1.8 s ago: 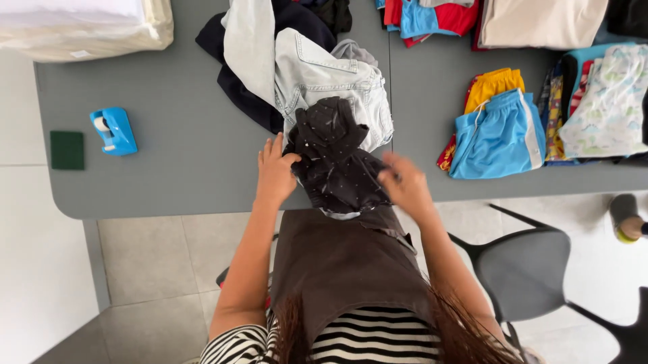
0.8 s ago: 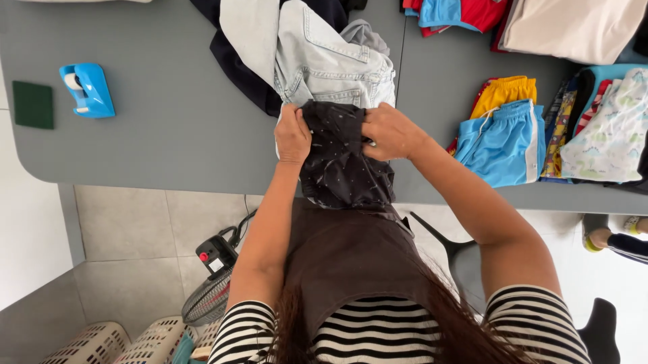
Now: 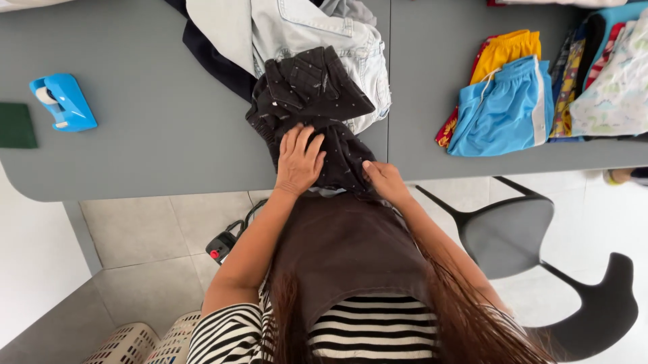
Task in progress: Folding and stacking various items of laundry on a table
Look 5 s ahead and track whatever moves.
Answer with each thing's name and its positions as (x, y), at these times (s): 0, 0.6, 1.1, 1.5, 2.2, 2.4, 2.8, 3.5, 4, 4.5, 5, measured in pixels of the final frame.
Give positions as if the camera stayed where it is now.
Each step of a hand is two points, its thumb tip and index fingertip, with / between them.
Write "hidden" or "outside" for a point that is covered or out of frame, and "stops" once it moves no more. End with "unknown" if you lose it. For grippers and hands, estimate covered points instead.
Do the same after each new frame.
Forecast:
black patterned shorts: (316, 113) (317, 121) (321, 124) (320, 126) (318, 126) (325, 124) (324, 126) (383, 199) (388, 179) (400, 94) (364, 131)
light blue denim jeans: (309, 30) (309, 30) (309, 30) (309, 30) (309, 30) (309, 30) (309, 30) (305, 76) (211, 77) stops
left hand: (325, 148)/(322, 133) (325, 153)/(326, 128) (314, 153)/(315, 134) (269, 116)/(249, 106) (261, 113)/(259, 114) (255, 110)/(252, 110) (269, 126)/(262, 120) (358, 132)/(364, 96) (238, 135)/(247, 106) (327, 110)/(341, 109) (327, 152)/(332, 147)
right hand: (365, 161)/(361, 175) (349, 155)/(357, 157) (403, 133)/(424, 116) (351, 108)/(343, 69) (351, 73)/(349, 74) (388, 54)/(382, 60) (384, 100)/(385, 92) (391, 206)/(388, 180) (411, 186)/(420, 159) (439, 118)/(438, 126) (397, 168)/(382, 157)

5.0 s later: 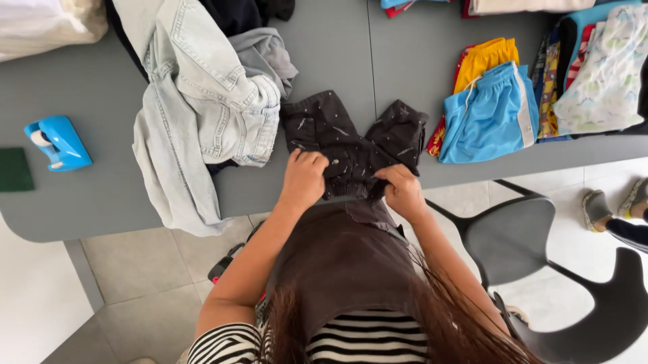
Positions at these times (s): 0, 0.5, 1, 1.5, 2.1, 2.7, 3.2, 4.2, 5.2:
left hand: (320, 173)/(325, 167) (366, 165)/(359, 135) (366, 177)/(378, 159) (401, 155)/(402, 126) (390, 153)/(392, 127) (292, 144)/(279, 142) (344, 163)/(332, 138) (334, 146)/(321, 118) (314, 182)/(322, 173)
right hand: (391, 183)/(375, 174) (399, 106)/(418, 118) (392, 93)/(398, 94) (383, 91)/(396, 97) (386, 134)/(395, 107) (378, 129)/(389, 102) (379, 130)/(389, 102) (361, 144)/(365, 116) (410, 169)/(399, 161)

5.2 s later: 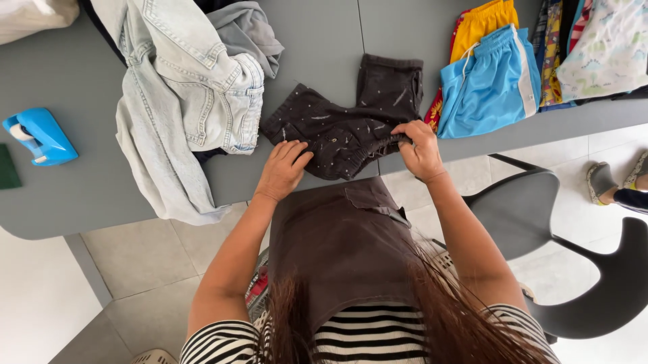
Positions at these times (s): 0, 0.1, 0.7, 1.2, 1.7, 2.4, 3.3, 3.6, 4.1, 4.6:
black patterned shorts: (346, 126) (350, 127) (344, 110) (356, 117) (361, 112) (348, 117) (350, 124) (355, 114) (346, 104) (349, 110)
left hand: (304, 161)/(311, 151) (303, 160)/(311, 150) (300, 124)/(297, 105) (351, 119)/(353, 112) (363, 129)/(369, 107) (394, 153)/(394, 117) (388, 77)/(372, 82) (370, 53)/(361, 60) (346, 99)/(343, 97) (348, 153)/(350, 129)
right hand: (401, 142)/(390, 133) (400, 135)/(392, 127) (389, 100)/(394, 81) (420, 161)/(413, 171) (453, 133)/(431, 123) (410, 116)/(398, 83) (415, 106)/(415, 110) (416, 118)/(415, 115) (361, 120)/(362, 96) (364, 121)/(368, 91)

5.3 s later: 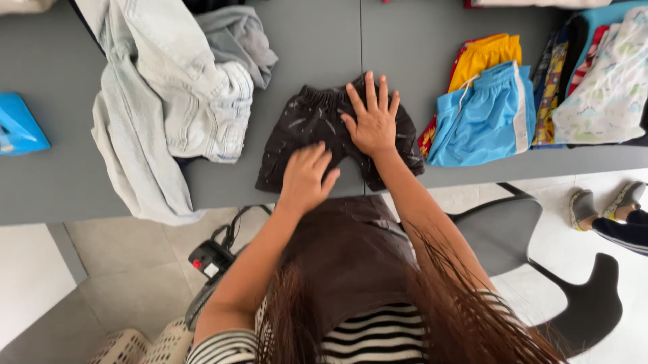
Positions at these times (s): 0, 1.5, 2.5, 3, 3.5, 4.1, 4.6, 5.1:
black patterned shorts: (337, 129) (331, 137) (319, 140) (329, 142) (425, 116) (343, 120) (318, 108) (323, 105)
left hand: (340, 172)/(331, 153) (337, 181)/(347, 170) (371, 145)/(381, 117) (341, 122)/(330, 93) (335, 82)/(343, 67) (309, 170)/(295, 148) (280, 135)/(276, 150) (327, 122)/(325, 91)
right hand: (339, 113)/(347, 82) (406, 177)/(406, 189) (391, 138)/(398, 136) (382, 170)/(403, 143) (518, 165)/(512, 178) (415, 159)/(408, 156) (366, 64)/(371, 61) (365, 66)/(371, 58)

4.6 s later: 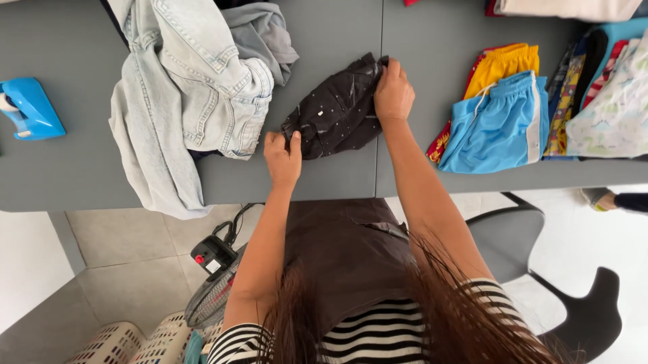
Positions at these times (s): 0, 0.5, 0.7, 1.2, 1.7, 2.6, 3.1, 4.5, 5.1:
black patterned shorts: (334, 109) (340, 103) (344, 95) (358, 102) (361, 147) (360, 182) (502, 160) (531, 133) (535, 127)
left hand: (295, 134)/(291, 148) (343, 123)/(344, 92) (341, 122)/(342, 90) (342, 123)/(335, 88) (331, 149)/(301, 128) (340, 188)/(331, 171) (440, 184)/(428, 156) (312, 166)/(305, 150) (268, 159)/(251, 139)
right hand: (384, 68)/(389, 65) (383, 69)/(388, 62) (396, 67)/(399, 54) (341, 102)/(352, 69) (340, 136)/(354, 102) (374, 186)/(391, 159) (488, 167)/(535, 132) (476, 116)/(506, 85) (521, 154)/(562, 144)

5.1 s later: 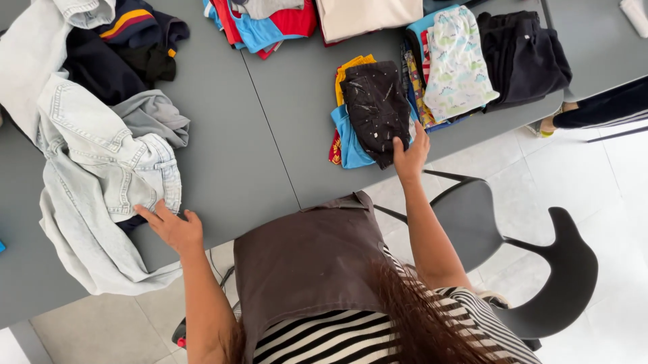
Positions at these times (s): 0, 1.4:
black patterned shorts: (377, 111) (351, 136)
light blue denim jeans: (101, 167) (55, 213)
left hand: (187, 212)/(161, 199) outside
right hand: (395, 136)/(419, 118) (279, 176)/(273, 159)

